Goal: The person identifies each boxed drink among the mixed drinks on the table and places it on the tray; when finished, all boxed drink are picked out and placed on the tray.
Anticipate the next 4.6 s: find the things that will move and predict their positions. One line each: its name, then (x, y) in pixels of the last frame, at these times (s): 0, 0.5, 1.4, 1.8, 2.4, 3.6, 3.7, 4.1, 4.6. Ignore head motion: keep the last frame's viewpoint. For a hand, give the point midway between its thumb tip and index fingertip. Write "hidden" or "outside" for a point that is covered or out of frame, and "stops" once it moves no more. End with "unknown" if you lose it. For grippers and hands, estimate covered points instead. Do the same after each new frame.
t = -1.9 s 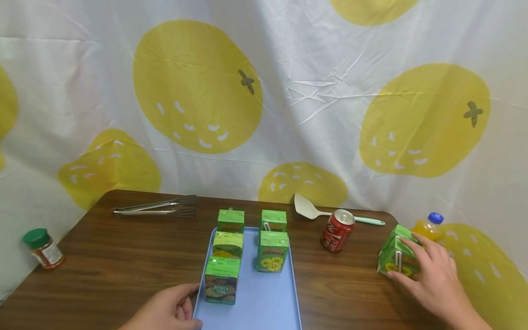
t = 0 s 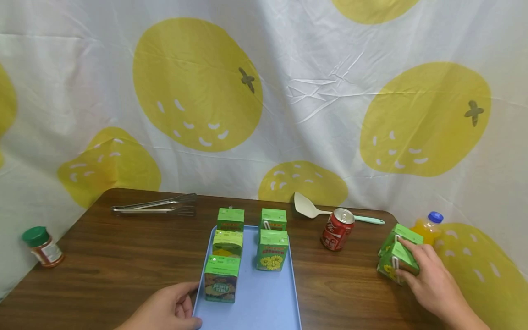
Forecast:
green juice box with yellow flowers: (398, 262) (399, 264) (400, 264) (397, 264) (381, 266) (314, 275) (307, 274) (286, 273) (275, 274)
right hand: (392, 250) (395, 254) (396, 253) (393, 253) (379, 254) (314, 260) (308, 261) (286, 261) (274, 261)

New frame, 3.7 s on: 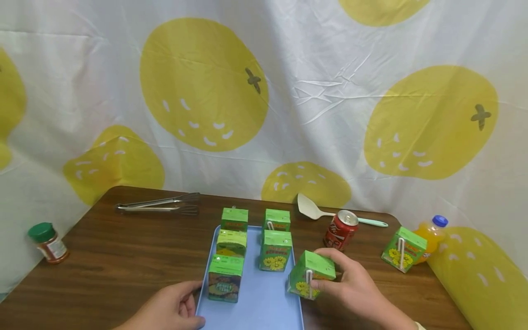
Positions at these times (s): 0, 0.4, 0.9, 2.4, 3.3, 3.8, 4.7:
green juice box with yellow flowers: (310, 275) (289, 274) (278, 274) stops
right hand: (311, 262) (290, 262) (278, 261) (290, 262) (340, 245) (365, 235) (386, 232)

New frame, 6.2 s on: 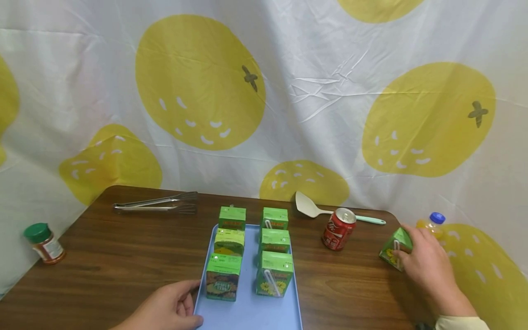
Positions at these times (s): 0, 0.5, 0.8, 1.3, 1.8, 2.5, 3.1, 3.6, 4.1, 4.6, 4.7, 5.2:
green juice box with yellow flowers: (397, 248) (398, 250) (398, 249) (396, 250) (391, 249) (378, 246) (359, 253) (342, 265) (327, 279) (314, 293) (311, 295) (296, 304)
right hand: (394, 234) (393, 238) (394, 239) (391, 236) (386, 233) (375, 232) (355, 240) (338, 251) (323, 265) (308, 280) (305, 283) (291, 292)

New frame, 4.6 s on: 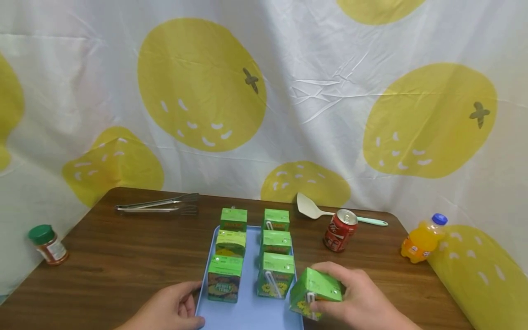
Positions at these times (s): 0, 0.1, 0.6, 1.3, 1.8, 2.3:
green juice box with yellow flowers: (314, 294) (311, 296) (297, 304) (285, 308) (280, 309) (278, 309)
right hand: (309, 281) (306, 284) (292, 293) (278, 296) (274, 298) (270, 298)

